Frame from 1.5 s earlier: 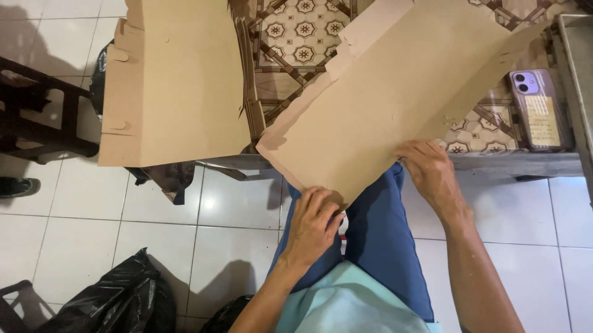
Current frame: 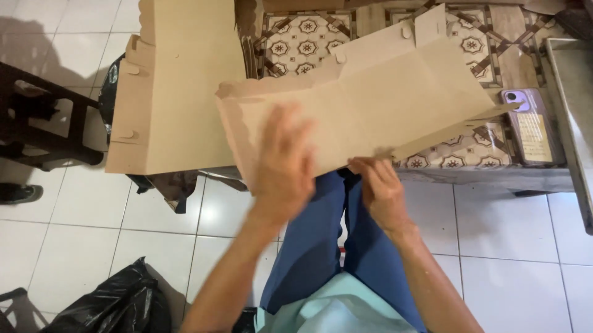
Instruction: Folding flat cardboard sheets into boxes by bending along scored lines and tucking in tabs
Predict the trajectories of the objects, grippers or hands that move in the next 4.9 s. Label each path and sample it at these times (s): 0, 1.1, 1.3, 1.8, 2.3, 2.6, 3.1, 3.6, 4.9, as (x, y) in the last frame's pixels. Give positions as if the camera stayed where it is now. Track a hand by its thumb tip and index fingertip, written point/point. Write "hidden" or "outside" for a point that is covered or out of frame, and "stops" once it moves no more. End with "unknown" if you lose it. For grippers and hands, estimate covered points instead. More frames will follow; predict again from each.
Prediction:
brown cardboard box with scalloped lid: (357, 109) (367, 107) (361, 112) (362, 110) (357, 114) (336, 103) (357, 95) (392, 95) (389, 85)
left hand: (309, 145)/(310, 124) (368, 164)/(373, 163) (355, 163)/(359, 162) (340, 175)/(344, 167) (308, 156)/(304, 155) (307, 136)/(308, 137) (351, 149)/(352, 121) (353, 133)/(351, 142) (362, 131)/(356, 138)
right hand: (369, 169)/(351, 162) (393, 149)/(391, 146) (390, 151)/(388, 147) (393, 150)/(395, 149) (396, 170)/(392, 167) (389, 173)/(379, 169) (377, 168)/(372, 167) (373, 155)/(370, 161) (370, 145)/(371, 148)

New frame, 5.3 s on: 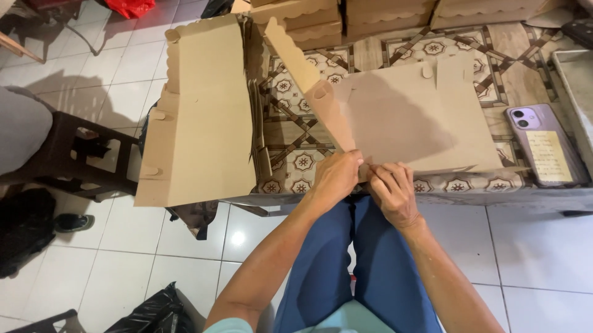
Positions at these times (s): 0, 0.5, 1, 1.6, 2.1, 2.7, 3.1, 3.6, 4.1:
brown cardboard box with scalloped lid: (380, 116) (382, 111) (386, 112) (396, 111) (363, 122) (377, 126) (369, 119) (367, 115) (371, 114)
left hand: (361, 161)/(357, 170) (360, 166)/(360, 165) (363, 180)/(360, 163) (357, 177)/(365, 163) (313, 175)/(325, 164) (402, 194)/(415, 196) (409, 184)/(411, 192) (413, 175)/(419, 172) (414, 173)/(414, 173)
right hand: (368, 174)/(370, 176) (379, 165)/(376, 173) (379, 172)/(380, 161) (379, 167)/(377, 167) (426, 224)/(444, 176) (464, 194)/(482, 188) (427, 193)/(421, 181) (425, 188)/(421, 194) (424, 183)/(420, 193)

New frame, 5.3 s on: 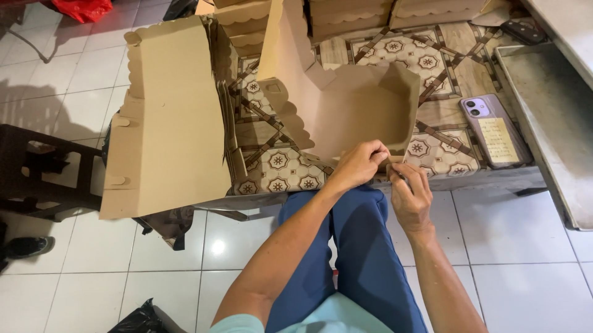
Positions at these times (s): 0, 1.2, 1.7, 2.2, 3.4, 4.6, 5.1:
brown cardboard box with scalloped lid: (338, 106) (347, 109) (352, 107) (338, 111) (350, 104) (350, 95) (355, 92)
left hand: (388, 153)/(390, 157) (390, 166)/(396, 167) (389, 162)/(388, 160) (315, 192)/(330, 189) (310, 179)/(308, 181) (295, 171)/(296, 171) (304, 168)/(304, 172)
right hand: (394, 168)/(390, 175) (399, 185)/(399, 166) (396, 180)/(398, 177) (389, 199)/(373, 169) (322, 190)/(318, 194) (295, 178)/(299, 184) (305, 177)/(310, 184)

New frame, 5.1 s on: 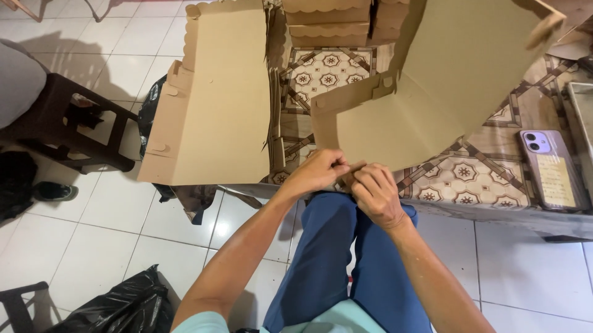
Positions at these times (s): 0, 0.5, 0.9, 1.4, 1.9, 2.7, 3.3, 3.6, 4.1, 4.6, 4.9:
brown cardboard box with scalloped lid: (422, 102) (425, 105) (423, 108) (430, 103) (428, 110) (411, 107) (407, 113) (411, 112) (418, 116) (412, 113) (420, 114)
left hand: (348, 170)/(347, 173) (346, 170)/(353, 174) (345, 167)/(355, 170) (353, 165)/(363, 163) (449, 158)/(451, 157) (435, 155)/(434, 154) (428, 159)/(429, 157) (432, 160)/(433, 163) (429, 172)/(419, 171) (437, 139)/(439, 134) (524, 131)/(523, 106)
right hand: (352, 179)/(354, 187) (366, 183)/(359, 170) (364, 178)/(363, 179) (448, 180)/(457, 167) (429, 177)/(431, 177) (443, 169)/(434, 172) (443, 172)/(436, 179) (444, 169)/(440, 179) (434, 186)/(426, 172) (433, 178)/(430, 184) (431, 191)/(431, 185)

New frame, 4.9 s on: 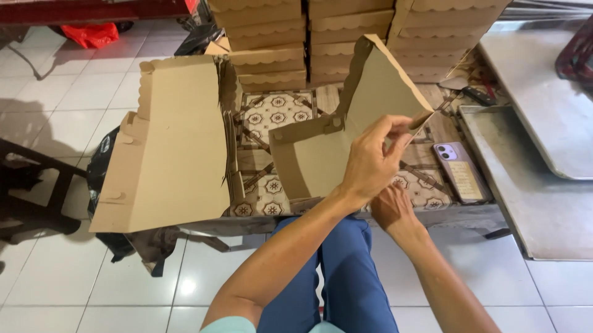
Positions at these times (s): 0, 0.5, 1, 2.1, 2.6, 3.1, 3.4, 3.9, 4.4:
brown cardboard box with scalloped lid: (350, 137) (356, 133) (356, 134) (350, 138) (352, 137) (350, 141) (345, 143) (346, 145) (347, 149)
left hand: (414, 139)/(410, 121) (427, 143)/(428, 128) (413, 124)/(415, 121) (410, 130)/(409, 133) (409, 133)/(409, 136) (408, 136)/(409, 138) (408, 137)/(408, 135) (406, 135)/(409, 134) (411, 140)/(411, 136)
right hand: (375, 201)/(374, 197) (422, 148)/(431, 139) (436, 137)/(439, 135) (424, 132)/(426, 138) (421, 136)/(424, 140) (418, 138)/(420, 140) (417, 141)/(419, 143) (419, 140)/(419, 144) (418, 146)/(421, 147)

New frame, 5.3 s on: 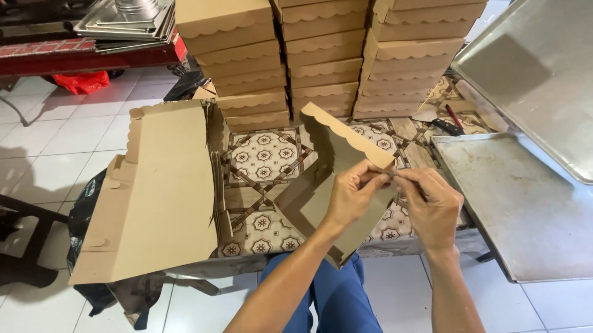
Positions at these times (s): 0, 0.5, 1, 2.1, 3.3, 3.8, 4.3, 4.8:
brown cardboard box with scalloped lid: (334, 185) (334, 192) (336, 191) (348, 181) (339, 188) (336, 181) (328, 212) (325, 214)
left hand: (389, 179)/(391, 173) (387, 182)/(396, 180) (393, 176)/(398, 177) (397, 192)/(396, 185) (294, 155)/(301, 149) (289, 148)/(287, 145) (272, 199)/(281, 178) (285, 255)/(279, 213)
right hand: (398, 178)/(397, 177) (399, 178)/(397, 181) (400, 178)/(401, 182) (402, 189)/(408, 161) (381, 182)/(383, 178) (385, 169)/(381, 170) (385, 206)/(369, 188) (360, 262)/(359, 220)

